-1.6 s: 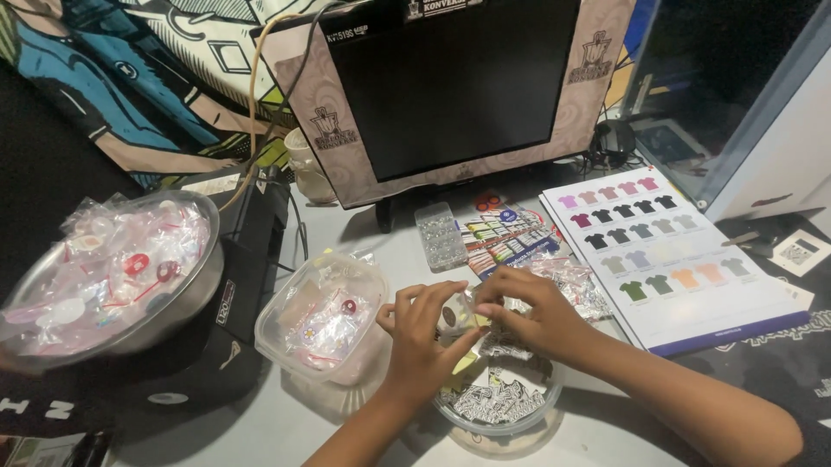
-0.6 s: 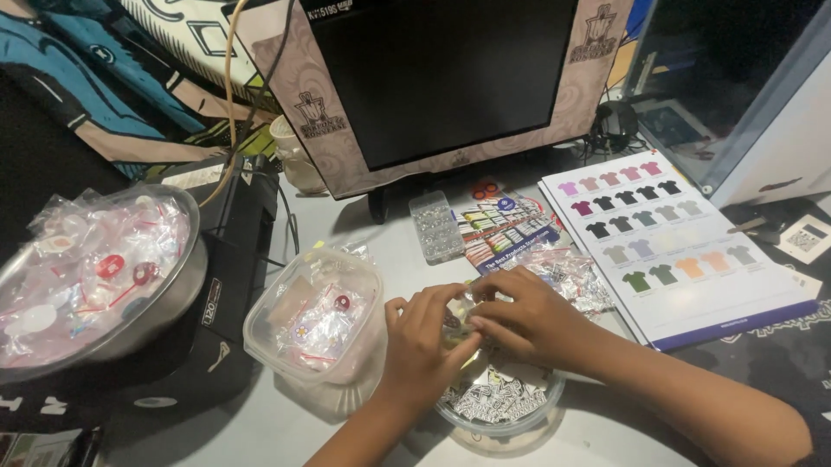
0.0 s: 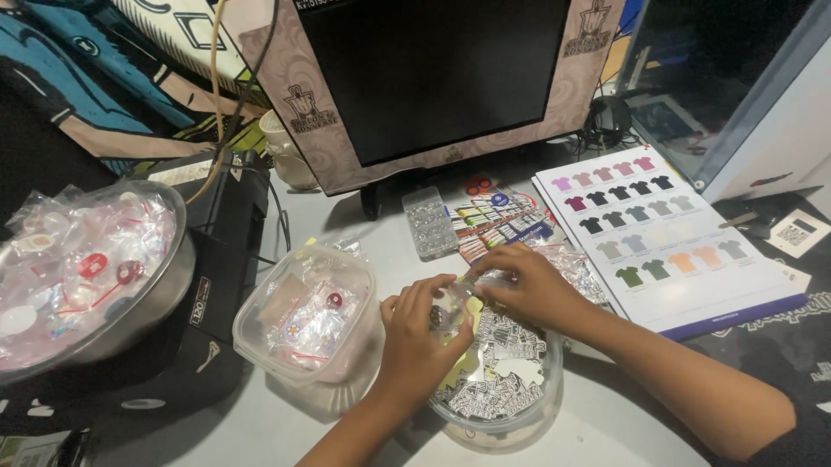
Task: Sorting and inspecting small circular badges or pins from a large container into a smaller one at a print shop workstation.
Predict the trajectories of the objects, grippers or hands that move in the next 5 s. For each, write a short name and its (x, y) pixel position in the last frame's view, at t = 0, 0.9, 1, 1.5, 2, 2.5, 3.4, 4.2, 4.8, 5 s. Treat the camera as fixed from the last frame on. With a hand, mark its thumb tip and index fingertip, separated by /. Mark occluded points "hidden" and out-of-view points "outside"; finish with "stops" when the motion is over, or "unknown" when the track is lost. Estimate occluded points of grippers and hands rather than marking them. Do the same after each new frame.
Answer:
clear zip bag with purple flower pin: (448, 310) (455, 311) (456, 311) (462, 315) (468, 324) (472, 328) (462, 323) (445, 304) (437, 302) (434, 304)
black-and-white logo sticker: (470, 282) (471, 288) (472, 292) (474, 302) hidden hidden hidden hidden hidden hidden
left hand: (467, 324)/(457, 285) (472, 326)/(466, 284) (473, 326)/(466, 285) (473, 329)/(477, 292) (487, 335)/(484, 295) (495, 342)/(493, 298) (490, 337)/(487, 292) (472, 317)/(457, 276) (464, 314)/(448, 271) (463, 313)/(445, 272)
right hand: (476, 289)/(468, 277) (474, 301)/(470, 270) (475, 301)/(477, 287) (480, 300)/(482, 299) (486, 310)/(488, 309) (490, 319)/(501, 314) (483, 309)/(480, 311) (472, 293)/(471, 279) (481, 287)/(474, 290) (480, 304)/(474, 300)

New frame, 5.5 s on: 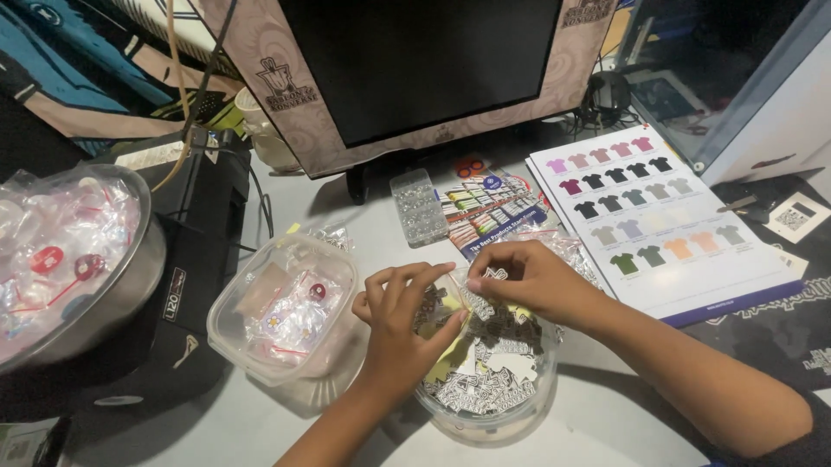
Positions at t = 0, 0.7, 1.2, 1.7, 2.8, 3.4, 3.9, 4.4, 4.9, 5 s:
clear zip bag with purple flower pin: (436, 305) (445, 311) (455, 317) (450, 314) (448, 303) (457, 303) (460, 301) stops
black-and-white logo sticker: (476, 297) (476, 280) (480, 293) (472, 291) hidden hidden hidden hidden hidden hidden
left hand: (465, 316)/(453, 271) (470, 323)/(464, 276) (477, 326)/(472, 282) (473, 321)/(462, 278) (447, 306)/(444, 276) (452, 301)/(443, 276) (451, 302)/(436, 269) stops
right hand: (465, 286)/(470, 291) (461, 300)/(461, 279) (458, 308)/(472, 304) (463, 296)/(452, 295) (461, 297)/(478, 297) (463, 298)/(479, 300) (471, 295)/(479, 296) (470, 300)/(483, 300) (474, 305)/(474, 304) (477, 302)/(478, 302)

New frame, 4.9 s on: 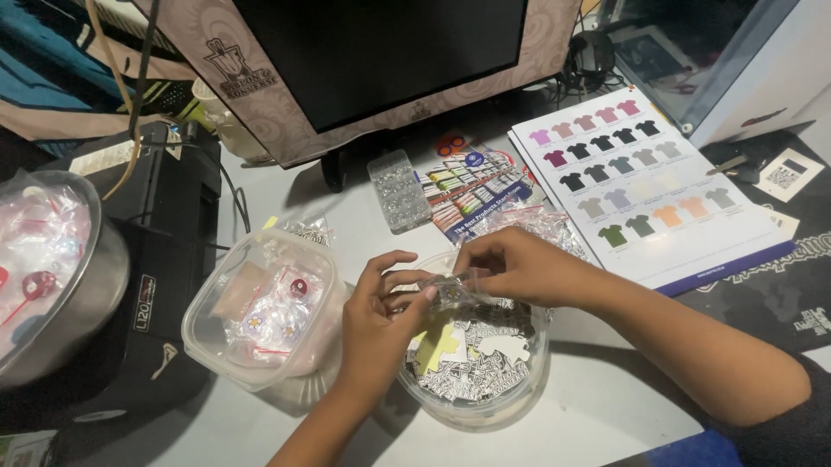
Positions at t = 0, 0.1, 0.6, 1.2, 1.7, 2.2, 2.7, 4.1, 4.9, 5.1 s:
clear zip bag with purple flower pin: (449, 291) (448, 291) (453, 296) (435, 298) (438, 309) (426, 303) (426, 301) (443, 310) (446, 320) (448, 321)
left hand: (434, 292)/(416, 261) (433, 291)/(415, 260) (438, 295)/(421, 268) (458, 310)/(441, 269) (467, 319)/(433, 280) (449, 305)/(434, 274) (450, 309)/(432, 270) (454, 308)/(454, 274) (476, 326)/(465, 280) (476, 324)/(462, 282)
right hand: (458, 292)/(457, 291) (461, 288)/(461, 289) (464, 302)/(460, 294) (454, 286)/(442, 274) (457, 289)/(448, 279) (459, 319)/(473, 298) (464, 310)/(474, 291) (466, 297)/(472, 297) (468, 299)/(473, 303) (472, 304)/(484, 301)

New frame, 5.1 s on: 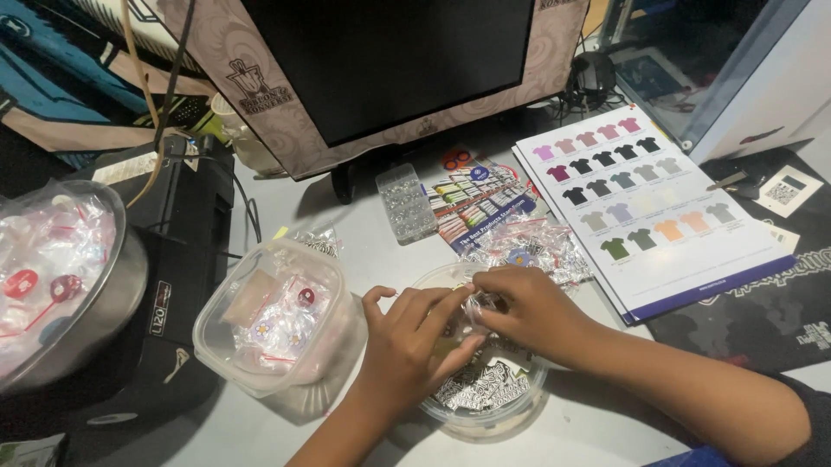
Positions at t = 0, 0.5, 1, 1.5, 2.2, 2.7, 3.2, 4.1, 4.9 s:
clear zip bag with purple flower pin: (453, 330) (460, 328) (454, 322) (448, 304) (449, 303) (451, 302) (454, 300) (470, 283) (548, 298)
left hand: (480, 333)/(467, 291) (479, 336)/(470, 288) (480, 334)/(460, 287) (436, 306)/(441, 280) (442, 302)/(434, 280) (441, 302)/(432, 276) (442, 302)/(435, 271) (442, 306)/(445, 299) (378, 318)/(377, 293)
right hand: (476, 314)/(488, 312) (476, 316)/(481, 320) (464, 312)/(472, 317) (472, 296)/(471, 293) (473, 300)/(474, 296) (471, 300)/(475, 299) (473, 294)/(479, 296) (489, 256)/(480, 257) (511, 222)/(529, 184)

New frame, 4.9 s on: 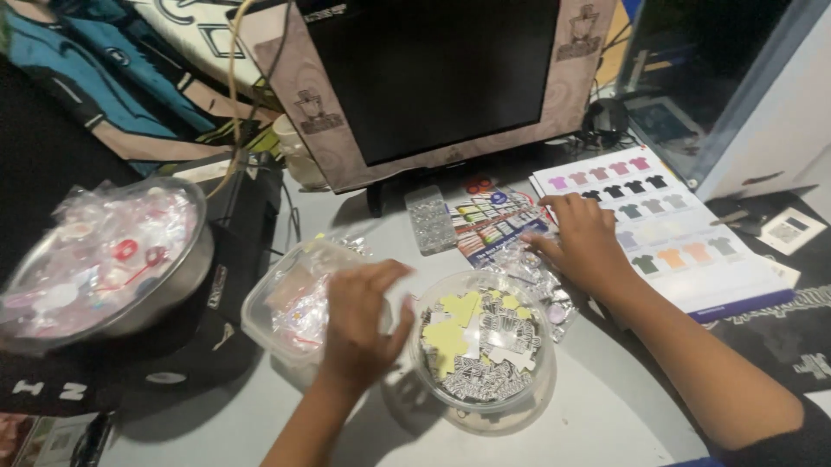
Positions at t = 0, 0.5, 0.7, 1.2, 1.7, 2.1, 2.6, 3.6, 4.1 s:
clear zip bag with red seal and pin: hidden hidden hidden (336, 262) (309, 271) (341, 261) (360, 273) (458, 308) (457, 314)
left hand: (403, 296)/(404, 274) (321, 320)/(310, 301) (300, 311)/(307, 304) (311, 251)/(311, 244) (279, 268)/(279, 263) (313, 260)/(313, 253) (333, 259)/(331, 275) (439, 306)/(440, 296) (437, 319)/(424, 282)
right hand: (524, 236)/(542, 206) (516, 253)/(518, 225) (517, 254)/(518, 227) (513, 257)/(511, 233) (507, 270)/(504, 245) (510, 265)/(507, 241) (497, 296)/(494, 274) (490, 300)/(485, 281) (486, 300)/(485, 303)

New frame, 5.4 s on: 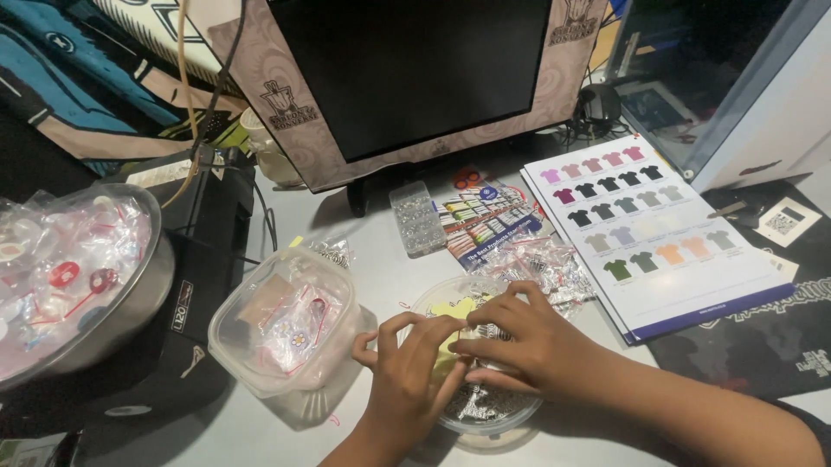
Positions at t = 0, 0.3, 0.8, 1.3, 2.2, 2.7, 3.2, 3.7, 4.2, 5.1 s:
clear zip bag with red seal and pin: (449, 348) (448, 354) (451, 351) (450, 352) (449, 349) (431, 336) (426, 334) (427, 333) (432, 335) (444, 357)
black-and-white logo sticker: hidden hidden hidden hidden hidden hidden hidden (470, 291) (465, 308) (458, 341)
left hand: (461, 357)/(459, 328) (465, 357)/(455, 329) (477, 352)/(451, 327) (463, 346)/(453, 327) (474, 361)/(457, 316) (458, 345)/(441, 313) (454, 342)/(436, 304) (454, 345)/(435, 300) (456, 345)/(436, 303) (472, 364)/(452, 323)
right hand: (467, 380)/(459, 346) (476, 358)/(459, 343) (477, 358)/(454, 340) (478, 357)/(461, 348) (474, 346)/(457, 343) (461, 324)/(454, 309) (465, 318)/(454, 299) (466, 314)/(463, 303) (468, 330)/(460, 294) (458, 347)/(446, 347)

